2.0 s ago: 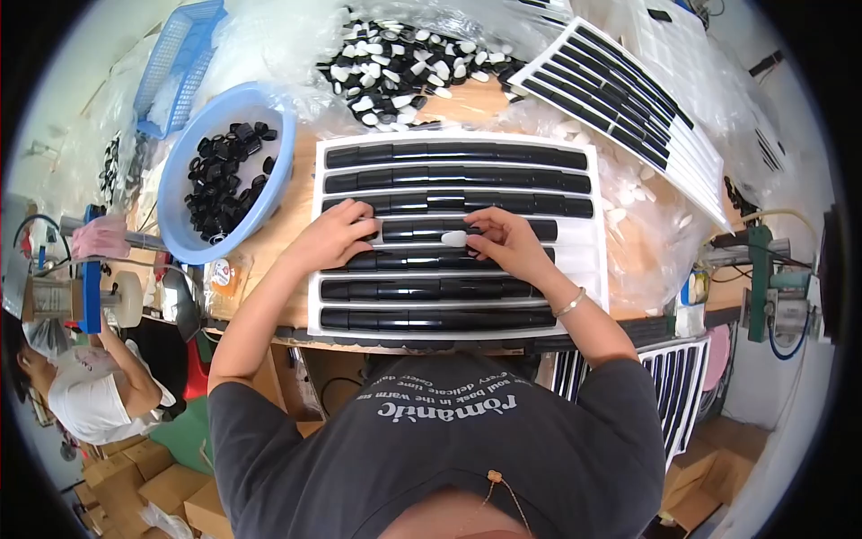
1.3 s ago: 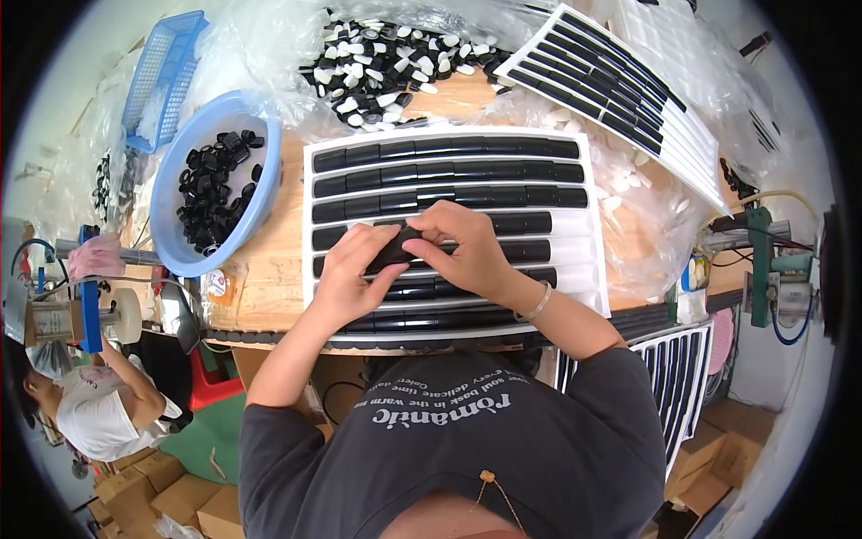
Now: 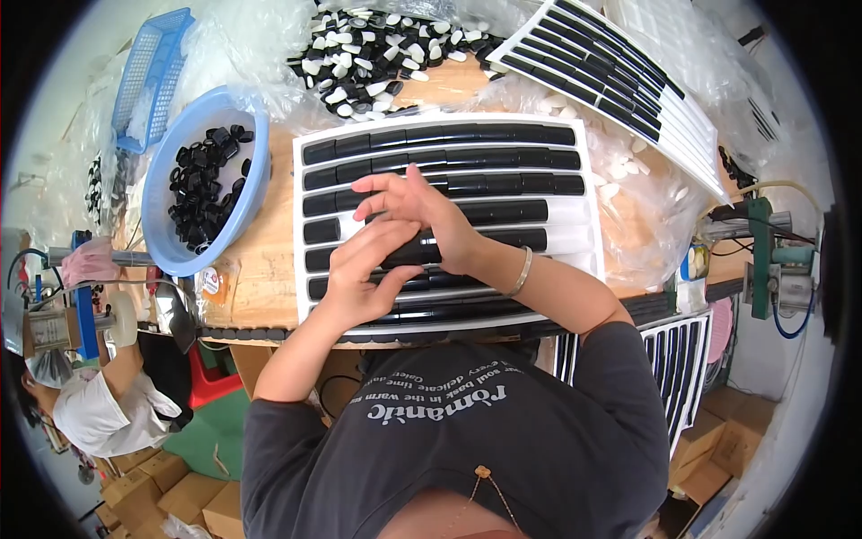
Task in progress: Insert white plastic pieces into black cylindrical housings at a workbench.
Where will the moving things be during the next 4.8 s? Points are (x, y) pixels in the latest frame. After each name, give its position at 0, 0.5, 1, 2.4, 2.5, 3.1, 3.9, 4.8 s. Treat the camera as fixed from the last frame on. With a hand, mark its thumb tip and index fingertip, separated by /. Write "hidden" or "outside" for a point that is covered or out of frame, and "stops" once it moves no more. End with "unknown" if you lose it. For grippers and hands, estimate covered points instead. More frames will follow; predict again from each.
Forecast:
black cylindrical housing: (408, 251) (387, 237) (345, 224) hidden hidden hidden (351, 225) (351, 225)
white plastic insert with black base: (431, 248) (406, 231) (357, 223) hidden hidden hidden hidden hidden
black cylindrical housing: (383, 221) (383, 221) (383, 221) (396, 222) (397, 223) (417, 242) (391, 214) hidden
white plastic insert with black base: hidden hidden (392, 85) (419, 210) (420, 207) (440, 239) (404, 213) hidden
black cylindrical housing: (419, 216) (419, 216) (419, 216) (419, 216) (419, 216) (419, 216) (419, 216) (384, 218)
white plastic insert with black base: hidden hidden hidden hidden hidden hidden (397, 88) (509, 215)
left hand: (414, 267)/(413, 231) (390, 253)/(391, 218) (346, 238)/(347, 211) (405, 235)/(404, 202) (405, 236)/(405, 203) (429, 257)/(431, 220) (394, 229)/(395, 203) (389, 231)/(391, 216)
right hand: (413, 159)/(356, 191) (389, 139)/(350, 174) (397, 89)/(391, 82) (421, 225)/(421, 209) (422, 222)/(422, 207) (445, 174)/(401, 169) (394, 93)/(398, 82) (521, 200)/(522, 203)

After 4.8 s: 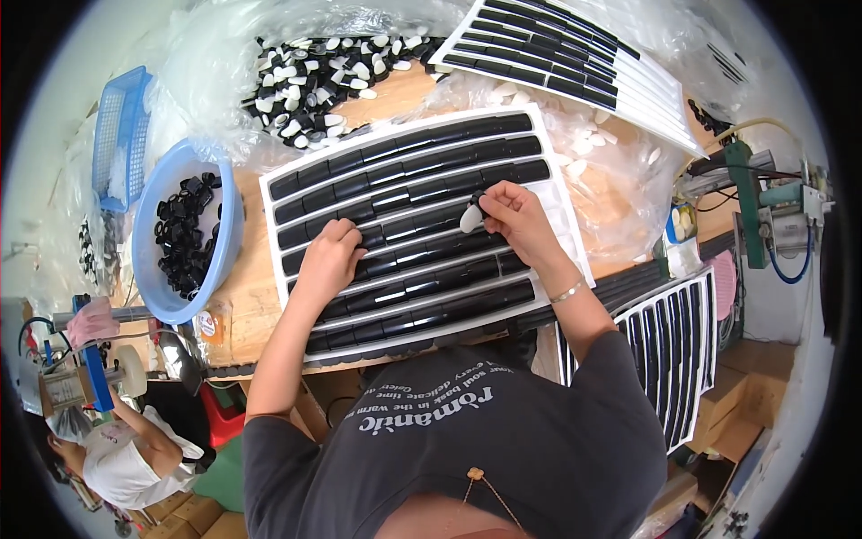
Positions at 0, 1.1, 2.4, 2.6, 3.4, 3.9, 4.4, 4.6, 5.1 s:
black cylindrical housing: (358, 240) (402, 234) (382, 232) (394, 228) stops
white plastic insert with black base: (473, 216) (424, 226) (392, 229) hidden hidden hidden hidden hidden hidden
black cylindrical housing: hidden hidden (420, 216) (420, 216) (433, 217) (424, 213) (448, 238) (451, 240) (456, 236)
white plastic insert with black base: hidden hidden hidden (341, 79) (472, 180) (440, 208) (462, 236) (456, 233) (441, 228)
left hand: (362, 252)/(360, 237) (410, 249)/(414, 215) (382, 246)/(384, 217) (402, 246)/(403, 219) (434, 239)/(444, 212) (428, 227)/(427, 196) (454, 258)/(458, 220) (446, 257)/(458, 222) (452, 252)/(464, 216)
right hand: (482, 199)/(484, 201) (428, 239)/(426, 221) (360, 90)/(350, 80) (352, 93)/(348, 82) (469, 175)/(471, 168) (448, 221)/(453, 221) (470, 186)/(438, 162) (449, 196)/(429, 167) (489, 171)/(453, 137)

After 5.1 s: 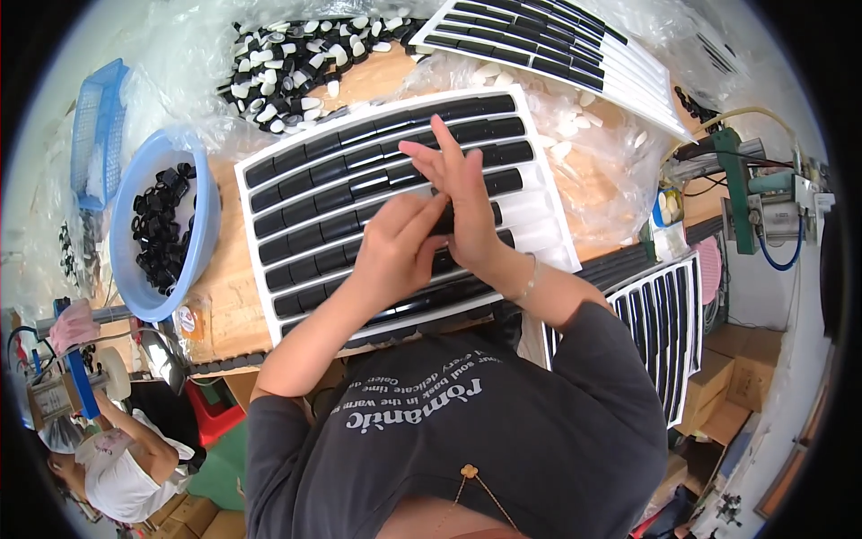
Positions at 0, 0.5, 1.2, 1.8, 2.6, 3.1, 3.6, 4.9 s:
black cylindrical housing: (439, 218) (393, 208) hidden hidden hidden hidden hidden hidden
black cylindrical housing: (450, 197) (450, 197) (452, 192) (447, 187) (466, 224) (451, 191) hidden hidden
white plastic insert with black base: hidden (325, 69) (483, 125) (482, 180) (486, 222) (464, 188) hidden hidden
black cylindrical housing: hidden hidden (485, 186) (485, 186) (485, 186) (485, 186) (485, 186) (503, 182)
left hand: (434, 236)/(447, 199) (395, 229)/(395, 195) (450, 215)/(467, 189) (453, 206)/(452, 172) (475, 243)/(476, 205) (456, 208)/(457, 177) (464, 202)/(465, 176) (494, 200)/(502, 175)
right hand: (473, 152)/(435, 119) (335, 87)/(328, 85) (480, 133)/(477, 123) (488, 190)/(495, 170) (495, 163)/(445, 144) (506, 146)/(498, 140) (477, 142)/(487, 136) (557, 172)/(557, 179)

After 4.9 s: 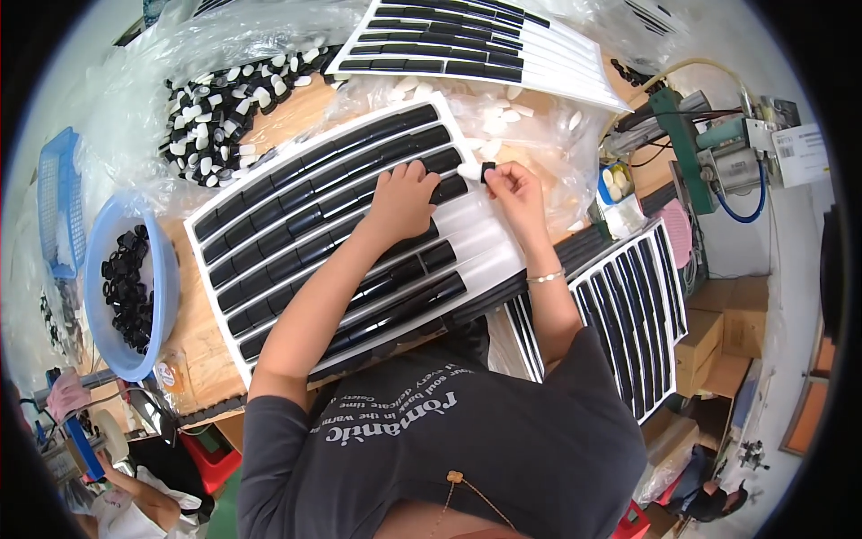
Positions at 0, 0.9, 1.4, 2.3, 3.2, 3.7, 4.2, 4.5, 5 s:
black cylindrical housing: (431, 193) (419, 204) (430, 198) (449, 241) hidden hidden hidden hidden hidden
white plastic insert with black base: (477, 171) (442, 191) (444, 191) (460, 241) hidden hidden hidden hidden hidden
black cylindrical housing: (454, 186) hidden hidden hidden (412, 194) (273, 247) (258, 248) (292, 240) (265, 250)
white plastic insert with black base: hidden hidden hidden hidden hidden hidden (260, 138) (287, 193) (292, 213)
left hand: (430, 211)/(434, 185) (419, 217)/(429, 192) (427, 215)/(435, 161) (441, 256)/(459, 217) (411, 211)/(395, 163) (287, 254)/(259, 227) (271, 257)/(246, 232) (307, 258)/(282, 222) (281, 258)/(253, 231)
right hand: (487, 171)/(488, 177) (444, 198)/(450, 186) (442, 198)/(447, 187) (456, 158)/(416, 146) (391, 192)/(410, 182) (225, 155)/(226, 153) (247, 149)/(243, 131) (277, 202)/(263, 181) (305, 212)/(292, 180)

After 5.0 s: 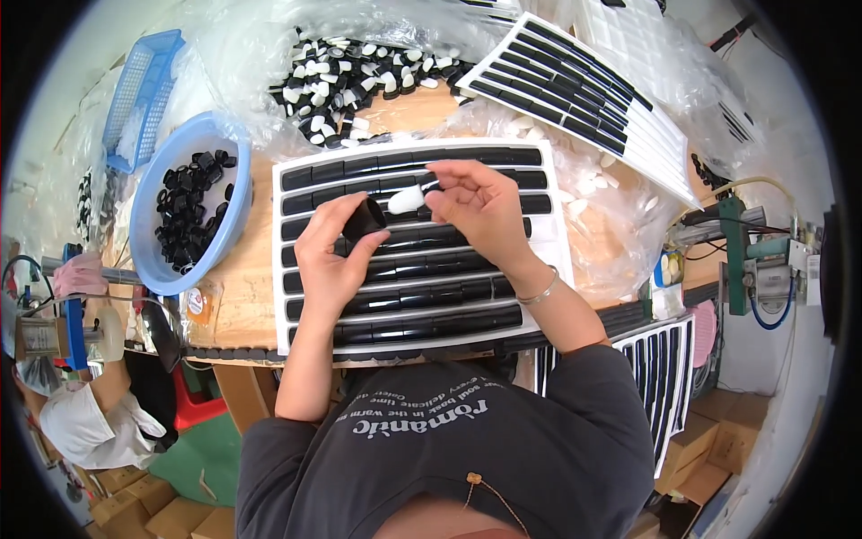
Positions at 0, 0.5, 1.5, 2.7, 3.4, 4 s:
black cylindrical housing: (362, 221) (418, 250) (454, 248) (444, 258) (459, 275) (445, 252)
white plastic insert with black base: (414, 198) (440, 244) (473, 247) (463, 254) (479, 272) (460, 237)
left hand: (380, 235)/(366, 199) (430, 267)/(428, 222) (450, 270)/(460, 229) (450, 279)/(454, 236) (461, 294)/(468, 256) (451, 265)/(447, 228)
right hand: (427, 202)/(424, 169) (437, 206)/(398, 197) (498, 222)/(435, 182) (465, 234)/(442, 211) (486, 213)/(430, 207) (462, 241)/(448, 239)

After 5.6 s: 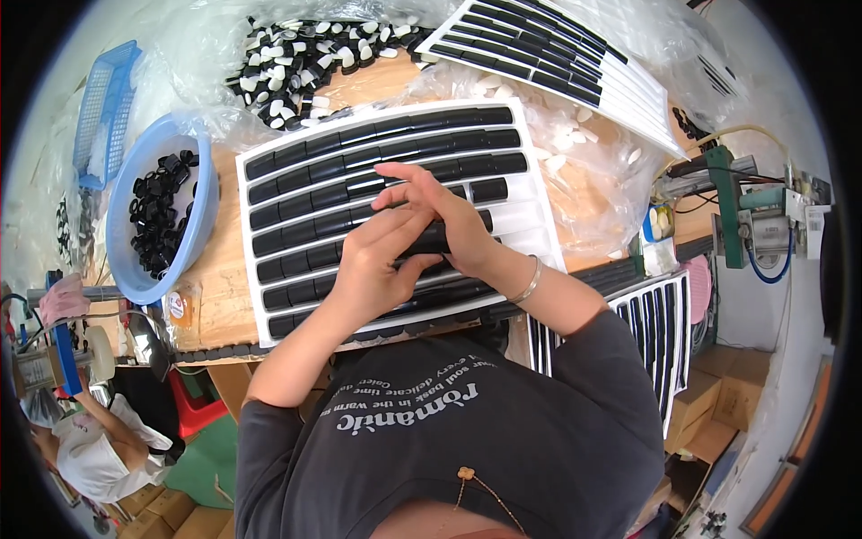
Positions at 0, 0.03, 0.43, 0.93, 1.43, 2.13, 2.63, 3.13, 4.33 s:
black cylindrical housing: (428, 239) (429, 239) (440, 242) (540, 174) (452, 192) stops
black cylindrical housing: hidden hidden hidden hidden (269, 273) (269, 273) (269, 273) (263, 271) (304, 263)
white plastic insert with black base: hidden hidden hidden hidden hidden hidden (315, 96) (324, 84) (308, 246)
left hand: (429, 255)/(433, 211) (428, 256)/(433, 213) (430, 258)/(443, 217) (322, 248)/(298, 207) (254, 274)/(249, 261) (259, 283)/(266, 264) (260, 290)/(274, 270) (256, 290)/(269, 276) (312, 272)/(294, 240)
right hand: (425, 171)/(379, 173) (421, 175)/(377, 180) (425, 179)/(381, 192) (540, 180)/(548, 173) (483, 153)/(490, 135) (311, 105)/(308, 93) (311, 104)/(317, 92) (326, 95)/(323, 80) (299, 243)/(288, 226)

